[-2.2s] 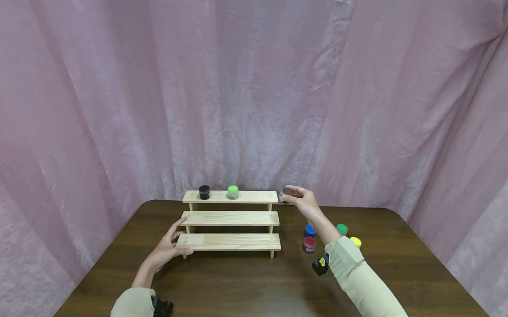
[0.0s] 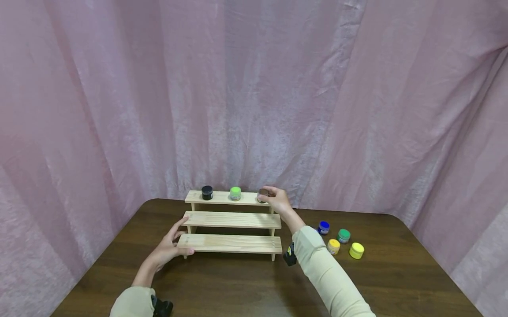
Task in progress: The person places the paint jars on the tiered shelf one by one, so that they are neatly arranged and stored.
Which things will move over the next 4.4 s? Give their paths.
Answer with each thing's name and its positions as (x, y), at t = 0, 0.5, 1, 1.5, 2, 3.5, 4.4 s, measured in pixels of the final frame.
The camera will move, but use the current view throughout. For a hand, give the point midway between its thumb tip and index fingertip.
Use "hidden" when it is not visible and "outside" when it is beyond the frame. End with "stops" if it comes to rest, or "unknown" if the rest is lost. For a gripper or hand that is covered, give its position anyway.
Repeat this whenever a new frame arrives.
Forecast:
right hand: (258, 190) (263, 190) (286, 198) (308, 206) (328, 216) (350, 241) (350, 242)

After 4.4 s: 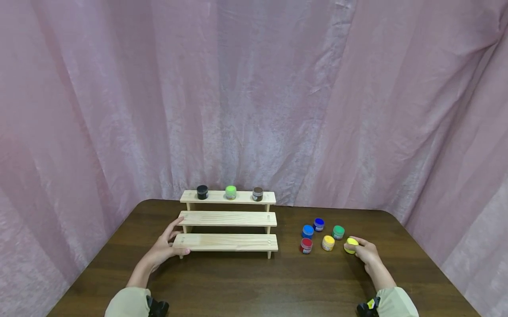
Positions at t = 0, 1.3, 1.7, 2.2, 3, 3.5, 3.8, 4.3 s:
lemon yellow paint jar: (351, 246) (335, 229) (324, 223) (298, 216) (258, 214) (228, 209) (210, 209) (200, 213)
right hand: (345, 239) (329, 222) (317, 216) (293, 212) (251, 211) (222, 208) (204, 206) (193, 211)

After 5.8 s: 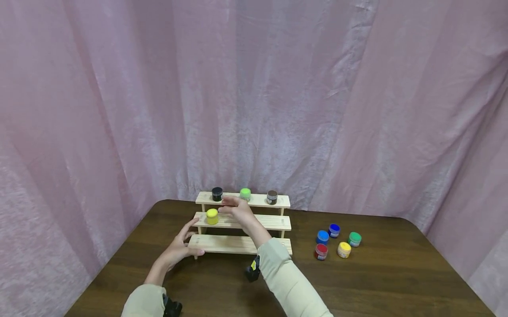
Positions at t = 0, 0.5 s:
right hand: (218, 203) (237, 203)

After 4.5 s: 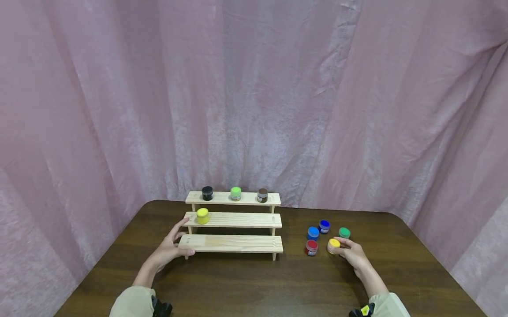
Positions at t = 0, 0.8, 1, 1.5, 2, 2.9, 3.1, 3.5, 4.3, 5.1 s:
orange-yellow paint jar: (333, 247) (336, 241) (334, 238) (324, 229) (304, 219) (270, 211) (260, 212) (246, 212) (235, 216) (235, 216)
right hand: (329, 242) (332, 237) (330, 235) (321, 224) (300, 215) (266, 208) (256, 209) (242, 209) (232, 211) (232, 214)

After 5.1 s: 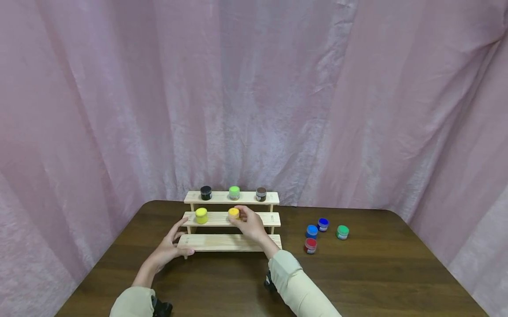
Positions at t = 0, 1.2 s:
right hand: (230, 213) (246, 215)

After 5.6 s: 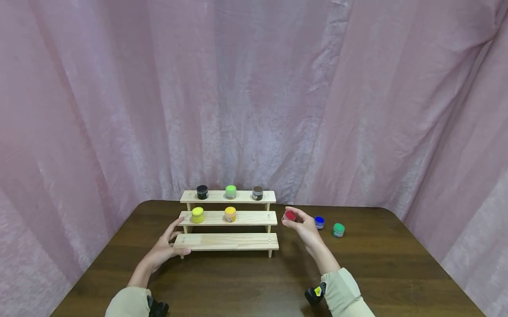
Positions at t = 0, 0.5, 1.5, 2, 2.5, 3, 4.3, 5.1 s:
red paint jar: (289, 218) (270, 211) (257, 215) stops
right hand: (282, 213) (264, 207) (251, 211) (251, 211) (257, 211) (270, 213) (318, 220) (340, 220)

